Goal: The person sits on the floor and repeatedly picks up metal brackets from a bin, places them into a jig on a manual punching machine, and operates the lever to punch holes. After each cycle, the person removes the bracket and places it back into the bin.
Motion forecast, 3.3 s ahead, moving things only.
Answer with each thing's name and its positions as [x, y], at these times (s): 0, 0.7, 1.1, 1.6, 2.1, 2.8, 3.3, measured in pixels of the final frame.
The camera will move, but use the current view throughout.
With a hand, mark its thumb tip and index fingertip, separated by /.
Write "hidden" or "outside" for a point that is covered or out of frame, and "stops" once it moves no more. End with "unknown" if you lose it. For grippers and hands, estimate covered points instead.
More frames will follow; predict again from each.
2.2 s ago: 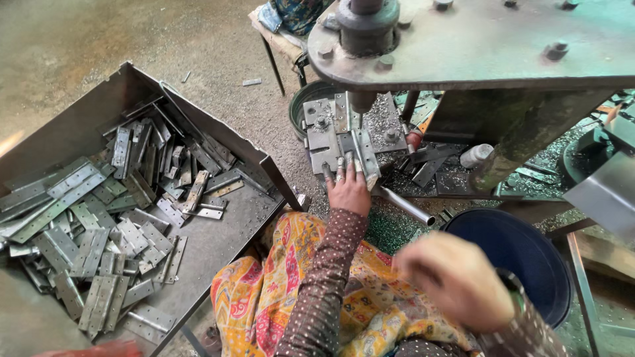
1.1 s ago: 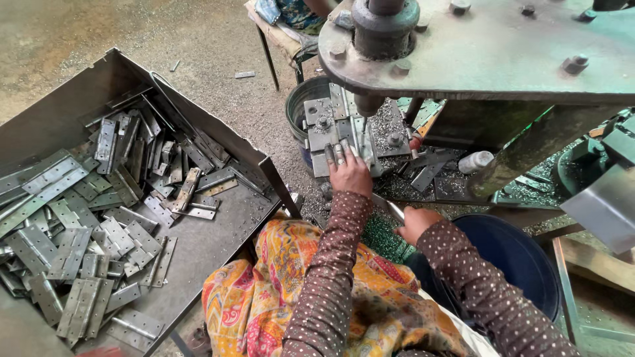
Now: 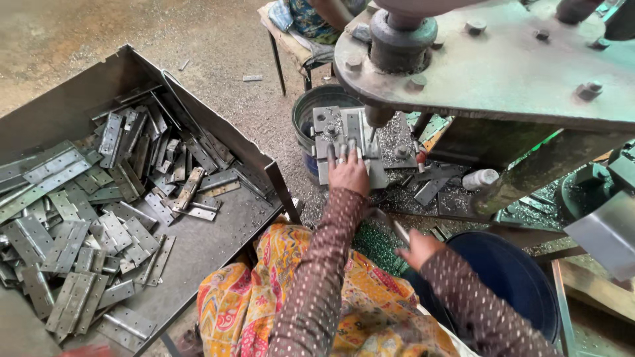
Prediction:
grey steel hinge: [360, 133] [359, 137] [389, 192] [355, 166] [363, 161] [359, 148] [363, 138]
left hand: [365, 183]/[357, 166] [368, 193]/[357, 177] [378, 201]/[372, 195] [362, 181]/[348, 160] [369, 183]/[360, 168] [364, 170]/[359, 162] [368, 180]/[362, 167]
right hand: [397, 250]/[413, 243] [402, 224]/[418, 211] [419, 209]/[437, 196] [418, 209]/[430, 200] [399, 239]/[412, 216] [398, 249]/[411, 241] [398, 246]/[418, 238]

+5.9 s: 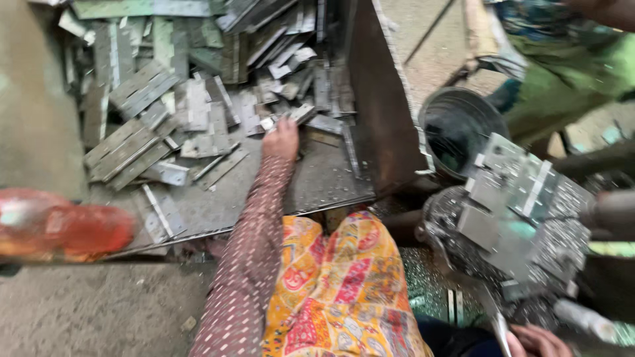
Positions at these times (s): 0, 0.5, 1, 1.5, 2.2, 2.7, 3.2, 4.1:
steel machine lever: [494, 315] [504, 330] [505, 344] [453, 329] [465, 330] [455, 328] [451, 332] outside
yellowish steel hinge: [293, 117] [429, 218] [525, 266] [537, 260] [531, 235] [543, 222] [545, 203] [579, 305]
left hand: [289, 128]/[289, 125] [412, 243]/[417, 223] [502, 287]/[509, 265] [502, 284]/[502, 269] [504, 258]/[499, 248] [507, 254]/[502, 246] [514, 229]/[507, 226] [580, 328]/[560, 317]
right hand: [508, 332]/[517, 324] [510, 350]/[516, 342] [506, 353]/[518, 347] [440, 348]/[455, 348] [445, 343]/[465, 341] [442, 346]/[458, 349] [441, 343]/[455, 346] outside

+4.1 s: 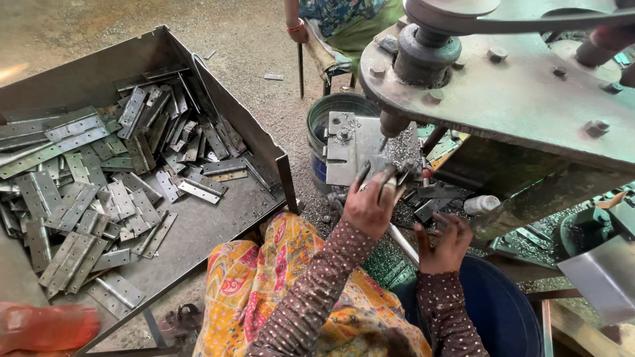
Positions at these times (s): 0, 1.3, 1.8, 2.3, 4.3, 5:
steel machine lever: [400, 239] [394, 241] [391, 251] [392, 255] hidden [400, 230]
yellowish steel hinge: [381, 171] [376, 167] [375, 154] [376, 142] [375, 126] [375, 126]
shiny steel hinge: [201, 188] [201, 188] [201, 188] [201, 188] [181, 174] [345, 164]
left hand: [400, 186]/[388, 186] [373, 185]/[371, 175] [373, 179]/[369, 170] [374, 172]/[372, 163] [198, 182]/[181, 185] [356, 181]/[345, 170]
right hand: [414, 225]/[437, 217] [394, 261]/[411, 250] [387, 273]/[401, 268] [390, 271]/[404, 263] unknown

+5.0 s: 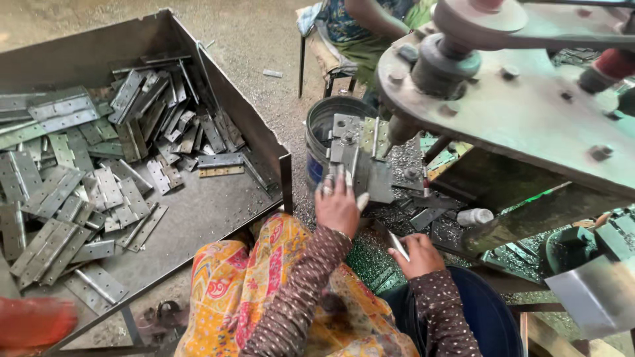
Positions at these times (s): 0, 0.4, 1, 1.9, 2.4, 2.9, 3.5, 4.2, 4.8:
steel machine lever: [395, 242] [394, 243] [391, 254] [390, 259] [396, 241] [394, 251] [393, 247] [404, 246] [404, 246]
shiny steel hinge: [351, 173] [377, 174] [375, 180] [379, 162] [378, 153] [381, 150] [376, 138] [381, 185] [368, 172]
left hand: [357, 190]/[347, 178] [375, 203]/[370, 191] [378, 200]/[370, 189] [376, 187]/[373, 179] [377, 183]/[375, 175] [377, 227]/[373, 217] [373, 164]/[370, 166] [374, 211]/[375, 198] [394, 180]/[386, 176]
right hand: [392, 249]/[405, 240] [392, 254]/[406, 243] [385, 274]/[405, 266] [386, 272]/[403, 267] [388, 264]/[408, 259] [386, 271]/[404, 267] [386, 267]/[404, 263] [412, 227]/[427, 221] [424, 232]/[441, 228]

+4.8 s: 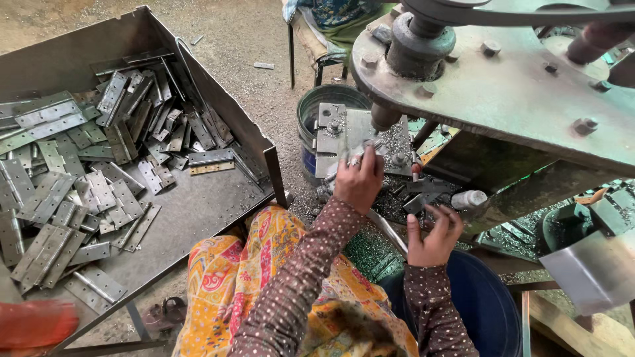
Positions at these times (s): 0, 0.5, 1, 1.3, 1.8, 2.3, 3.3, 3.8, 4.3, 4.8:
steel machine lever: [390, 232] [390, 232] [376, 243] [386, 227] [381, 240] [377, 242] [381, 223] [395, 218] [403, 217] [375, 213]
shiny steel hinge: [352, 159] [363, 165] [365, 156] [364, 149] [365, 151] [367, 132] [361, 117] stops
steel hinge with rusty leaf: [210, 162] [210, 162] [210, 162] [210, 162] [210, 162] [210, 162] [210, 162] [219, 156] [220, 162] [227, 169]
left hand: [378, 166]/[371, 162] [364, 186]/[358, 172] [362, 189]/[357, 176] [362, 175]/[359, 166] [362, 175]/[361, 165] [363, 170]/[363, 163] [312, 172]/[307, 158] [203, 153]/[199, 136] [204, 164]/[202, 162] [217, 169]/[211, 159]
right hand: [410, 217]/[427, 212] [396, 219]/[416, 209] [374, 268]/[389, 255] [383, 250]/[401, 239] [379, 261]/[397, 251] [376, 263]/[390, 256] [390, 221]/[403, 212] [408, 218]/[418, 213] [418, 220]/[427, 215] [387, 222]/[396, 211]

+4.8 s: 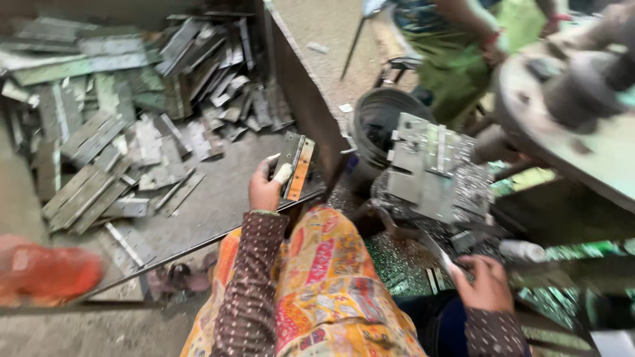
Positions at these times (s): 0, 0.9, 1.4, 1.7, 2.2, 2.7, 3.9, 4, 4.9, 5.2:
steel machine lever: [440, 256] [449, 269] [427, 277] [434, 275] [443, 267] [443, 274] [464, 285] [464, 285] [464, 285] [461, 280]
steel hinge with rusty leaf: [296, 167] [444, 195] [444, 193] [444, 181] [452, 171] [453, 166] [480, 242] [466, 222] [439, 190] [448, 195]
left hand: [290, 166]/[285, 153] [445, 216]/[440, 200] [441, 220]/[436, 208] [442, 203]/[438, 191] [443, 209]/[441, 200] [441, 202]/[442, 192] [468, 242]/[459, 235] [474, 226]/[451, 218] [442, 211]/[426, 200] [443, 222]/[438, 213]
right hand: [454, 270]/[465, 260] [453, 279]/[466, 272] [425, 297]/[440, 290] [429, 292]/[444, 290] [434, 288]/[453, 289] [431, 291]/[449, 293] [492, 274]/[514, 270] [492, 276]/[512, 273] [483, 276]/[499, 270] [466, 280]/[486, 272]

